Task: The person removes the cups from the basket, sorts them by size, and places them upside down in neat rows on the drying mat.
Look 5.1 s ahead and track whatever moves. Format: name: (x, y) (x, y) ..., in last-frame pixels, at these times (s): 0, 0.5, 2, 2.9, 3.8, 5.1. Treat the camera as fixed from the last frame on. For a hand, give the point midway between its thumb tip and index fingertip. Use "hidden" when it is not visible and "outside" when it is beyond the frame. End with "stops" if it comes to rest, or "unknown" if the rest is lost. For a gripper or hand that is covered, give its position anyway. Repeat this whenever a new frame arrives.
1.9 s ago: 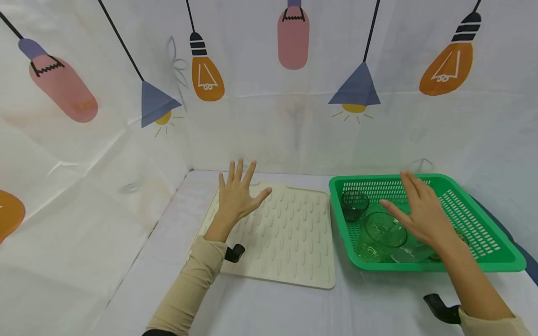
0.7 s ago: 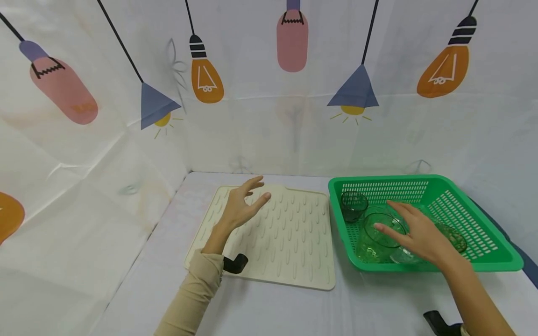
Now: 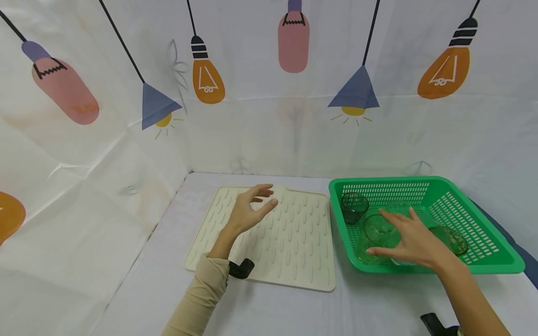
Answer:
tall light green glass: (377, 240) (375, 238) (372, 211) (343, 210) (331, 212) (324, 220)
left hand: (274, 196) (280, 199) (298, 200) (317, 201) (325, 200) (330, 204)
right hand: (379, 233) (379, 230) (379, 197) (345, 198) (331, 203) (331, 200)

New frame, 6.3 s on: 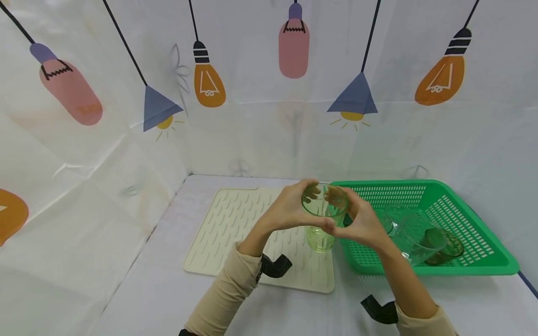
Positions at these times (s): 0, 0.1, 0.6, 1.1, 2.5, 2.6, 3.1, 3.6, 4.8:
tall light green glass: (323, 217) (323, 217) (322, 218) (317, 208) (324, 200) (324, 200) (327, 201) (326, 204) (315, 203)
left hand: (327, 203) (326, 203) (326, 206) (313, 195) (295, 189) (295, 190) (299, 202) (302, 210) (257, 245)
right hand: (330, 209) (329, 210) (327, 212) (334, 214) (347, 209) (349, 207) (356, 200) (356, 192) (329, 185)

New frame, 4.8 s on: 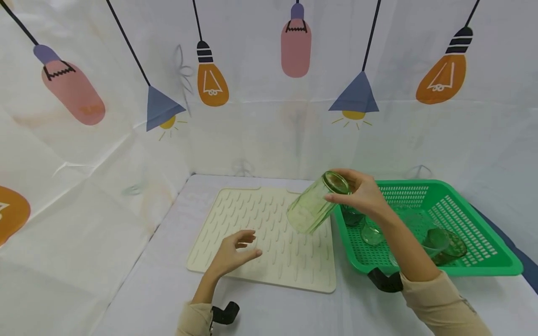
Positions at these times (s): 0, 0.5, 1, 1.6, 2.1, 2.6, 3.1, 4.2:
tall light green glass: (317, 203) (312, 201) (301, 194) (280, 191) (264, 191) (253, 191) (244, 196) (236, 199)
left hand: (259, 244) (223, 249) (193, 253) stops
right hand: (331, 184) (326, 182) (312, 176) (285, 173) (266, 175) (253, 176) (242, 181) (232, 186)

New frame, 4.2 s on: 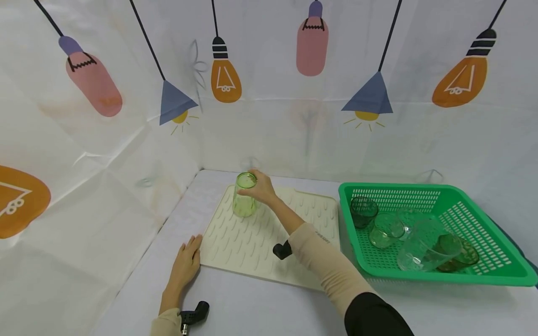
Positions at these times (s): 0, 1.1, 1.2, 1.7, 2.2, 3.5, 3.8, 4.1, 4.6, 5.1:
right hand: (242, 182) (246, 182) (250, 183) (266, 194) (296, 208) (383, 234) (389, 240) (403, 241) (433, 239) (439, 240)

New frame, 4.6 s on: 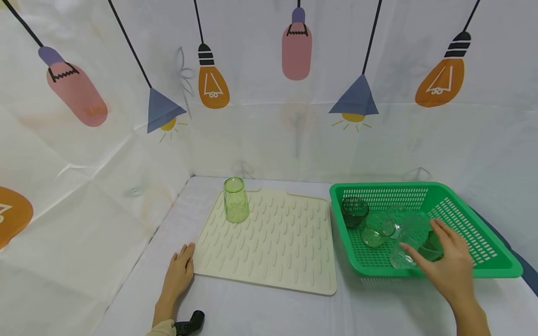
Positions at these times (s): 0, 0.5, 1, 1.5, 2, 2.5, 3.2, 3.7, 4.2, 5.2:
tall clear glass: (416, 244) (416, 244) (415, 244) (413, 242) (411, 238) (406, 234) (396, 234) (389, 232) (375, 233) (338, 238)
right hand: (422, 235) (429, 236) (431, 238) (426, 236) (432, 228) (425, 224) (410, 224) (399, 223) (384, 223) (340, 229)

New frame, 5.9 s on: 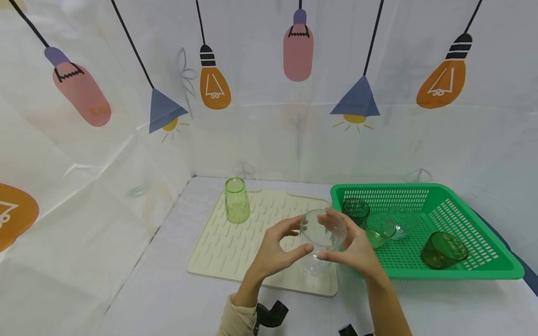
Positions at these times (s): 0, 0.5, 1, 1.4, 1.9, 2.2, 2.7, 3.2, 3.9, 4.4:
tall clear glass: (320, 241) (315, 244) (315, 246) (312, 247) (311, 249) (305, 242) (297, 235) (297, 234) (301, 234) (304, 232)
left hand: (312, 233) (312, 233) (313, 237) (315, 238) (316, 241) (306, 235) (294, 228) (288, 223) (283, 222) (281, 222)
right hand: (325, 233) (319, 237) (320, 241) (316, 243) (313, 244) (315, 246) (320, 247) stops

